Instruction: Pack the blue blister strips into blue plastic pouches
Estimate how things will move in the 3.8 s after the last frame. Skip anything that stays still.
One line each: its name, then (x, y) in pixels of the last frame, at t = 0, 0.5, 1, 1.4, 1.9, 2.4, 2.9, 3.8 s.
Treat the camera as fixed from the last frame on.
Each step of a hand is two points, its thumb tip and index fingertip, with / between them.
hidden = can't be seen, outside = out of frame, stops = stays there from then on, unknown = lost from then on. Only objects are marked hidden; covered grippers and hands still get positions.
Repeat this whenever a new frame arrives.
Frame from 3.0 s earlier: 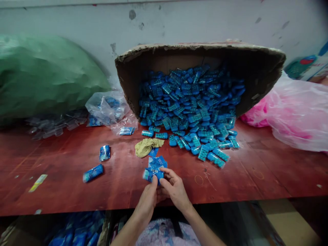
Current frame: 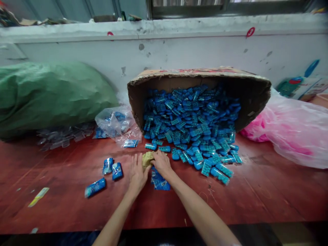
left hand: (147, 166)/(142, 155) (149, 165)/(148, 160) (154, 172)/(150, 167) (159, 181)/(159, 183) (159, 179)/(158, 186) (158, 184)/(157, 192) (156, 177)/(158, 187) (161, 183)/(161, 187)
right hand: (153, 159)/(151, 156) (163, 177)/(161, 173) (167, 180)/(163, 177) (160, 183)/(159, 181) (161, 181)/(161, 190) (162, 181)/(162, 183) (162, 191)/(158, 187) (164, 181)/(165, 187)

